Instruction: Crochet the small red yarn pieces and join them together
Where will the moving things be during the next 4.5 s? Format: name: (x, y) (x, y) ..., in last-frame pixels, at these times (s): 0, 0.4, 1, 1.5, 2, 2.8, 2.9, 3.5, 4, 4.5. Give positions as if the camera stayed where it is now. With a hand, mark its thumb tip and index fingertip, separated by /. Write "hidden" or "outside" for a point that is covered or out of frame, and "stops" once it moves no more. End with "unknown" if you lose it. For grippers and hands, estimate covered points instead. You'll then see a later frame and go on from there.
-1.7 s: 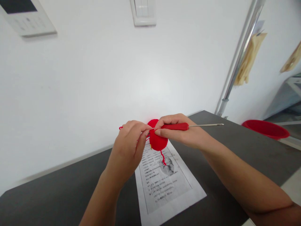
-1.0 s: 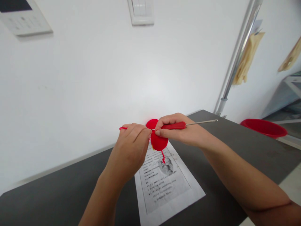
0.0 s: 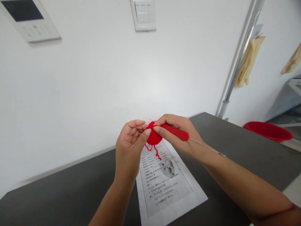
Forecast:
red-handled crochet hook: (181, 134) (180, 140) (171, 153) (172, 153) (181, 133) (198, 131) (197, 131) (193, 129) (180, 133) (177, 118)
small red crochet piece with yellow stitch marker: (154, 136) (153, 136) (153, 131) (151, 132) (154, 138) (150, 141) (150, 141) (153, 142) (156, 140) (161, 131)
left hand: (150, 129)/(145, 124) (147, 129)/(147, 130) (144, 131)/(149, 137) (145, 136)/(143, 144) (149, 131)/(148, 128) (152, 131)/(146, 130) (152, 131)/(145, 130) (151, 133)/(146, 129) (154, 131)/(148, 126) (143, 128)/(143, 132)
right hand: (156, 128)/(155, 132) (155, 131)/(155, 134) (154, 133)/(154, 137) (152, 134)/(153, 138) (152, 129)/(153, 134) (164, 132)/(166, 132) (164, 133)/(165, 134) (159, 131)/(161, 131) (149, 132)/(153, 128) (157, 122)/(159, 126)

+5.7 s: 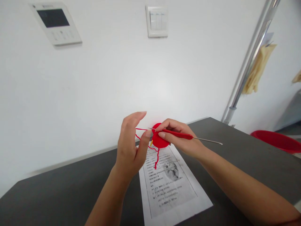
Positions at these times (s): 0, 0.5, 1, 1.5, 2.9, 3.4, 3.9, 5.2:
red-handled crochet hook: (182, 136) (187, 145) (185, 147) (187, 133) (186, 133) (189, 128) (200, 131) (174, 149)
small red crochet piece with yellow stitch marker: (160, 139) (161, 140) (157, 144) (152, 145) (157, 146) (154, 147) (155, 147) (152, 134)
left hand: (150, 130)/(150, 115) (154, 125)/(162, 124) (162, 135)/(161, 123) (159, 138)/(158, 126) (164, 138)/(159, 125) (158, 138)/(159, 129) (159, 140)/(160, 133) (154, 128)/(151, 119)
right hand: (157, 134)/(157, 134) (163, 135)/(159, 134) (166, 141)/(159, 138) (168, 137)/(165, 133) (169, 139)/(167, 134) (176, 133)/(172, 132) (178, 136)/(177, 140) (158, 139)/(156, 137)

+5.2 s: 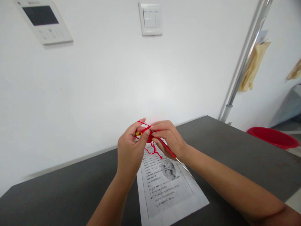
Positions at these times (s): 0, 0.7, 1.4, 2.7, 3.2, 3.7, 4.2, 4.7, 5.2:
red-handled crochet hook: (168, 150) (178, 122) (178, 144) (180, 145) (187, 147) (189, 138) (182, 136) (186, 149) (187, 136)
small red crochet piece with yellow stitch marker: (147, 135) (147, 140) (146, 146) (141, 153) (126, 154) (131, 156) (133, 156) (145, 150) (145, 146)
left hand: (149, 129)/(146, 119) (148, 134)/(149, 126) (154, 138)/(152, 123) (151, 145)/(157, 129) (135, 147)/(148, 130) (138, 154)/(151, 140) (144, 152)/(148, 139) (159, 146)/(154, 123) (147, 136)/(146, 128)
right hand: (153, 140)/(150, 138) (163, 126)/(161, 129) (155, 143)/(153, 143) (157, 151)/(154, 149) (165, 153)/(158, 151) (172, 151)/(168, 148) (167, 142)/(164, 140) (161, 148)/(157, 150) (163, 141)/(164, 139)

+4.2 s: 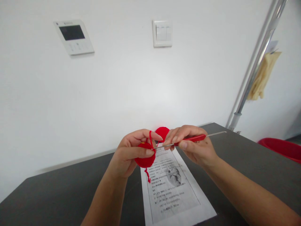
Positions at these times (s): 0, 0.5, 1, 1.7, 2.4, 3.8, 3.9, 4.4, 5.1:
red-handled crochet hook: (192, 140) (195, 152) (196, 140) (204, 148) (182, 159) (189, 153) (190, 152) (175, 158) (193, 146)
small red crochet piece with yellow stitch marker: (145, 156) (156, 151) (155, 148) (155, 147) (162, 142) (152, 149) (154, 149) (158, 142) (142, 147)
left hand: (155, 152)/(158, 141) (169, 148)/(164, 126) (157, 138)/(157, 131) (154, 139)/(157, 134) (163, 135)/(157, 123) (160, 141)/(161, 131) (162, 142)/(161, 131) (164, 137)/(161, 125) (152, 140)/(159, 130)
right hand: (177, 145)/(175, 142) (170, 150)/(168, 152) (172, 144)/(174, 142) (173, 146)/(172, 151) (163, 143)/(163, 144) (167, 150)/(163, 151) (166, 149)/(163, 150) (160, 147)/(159, 147) (166, 148)/(165, 147)

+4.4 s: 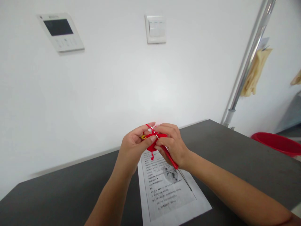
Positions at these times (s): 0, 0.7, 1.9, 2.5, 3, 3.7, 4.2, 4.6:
red-handled crochet hook: (170, 157) (187, 145) (189, 149) (188, 138) (194, 136) (187, 152) (177, 158) (184, 138)
small red crochet piece with yellow stitch marker: (153, 141) (136, 147) (152, 148) (152, 148) (151, 150) (153, 142) (157, 141) (146, 137)
left hand: (158, 136)/(156, 124) (146, 140)/(154, 129) (161, 148)/(158, 139) (154, 139)/(154, 135) (152, 140)/(154, 136) (153, 139)/(151, 125) (159, 134)/(155, 123) (148, 133)/(149, 125)
right hand: (155, 147)/(154, 146) (161, 147)/(159, 146) (163, 146)/(158, 146) (164, 142)/(164, 139) (171, 142)/(170, 142) (162, 145)/(160, 146) (159, 144)/(158, 145) (161, 137)/(159, 138)

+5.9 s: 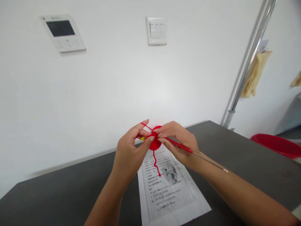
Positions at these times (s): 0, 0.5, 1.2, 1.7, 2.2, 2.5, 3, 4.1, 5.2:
red-handled crochet hook: (182, 146) (184, 152) (188, 147) (191, 153) (195, 149) (192, 154) (190, 138) (186, 157) (187, 135)
small red crochet piece with yellow stitch marker: (154, 141) (151, 151) (134, 154) (132, 157) (142, 158) (148, 153) (148, 149) (152, 147) (147, 138)
left hand: (153, 135)/(149, 121) (154, 142)/(161, 134) (142, 148)/(155, 133) (140, 153)/(153, 140) (151, 151)/(154, 140) (158, 150)/(157, 132) (151, 140)/(152, 132) (154, 140)/(153, 128) (147, 133)/(150, 127)
right hand: (160, 141)/(157, 140) (158, 148)/(158, 148) (164, 153)/(161, 151) (165, 158)/(162, 157) (166, 154)/(164, 153) (162, 153)/(160, 154) (166, 141)/(167, 139) (160, 151)/(158, 152) (165, 134)/(164, 136)

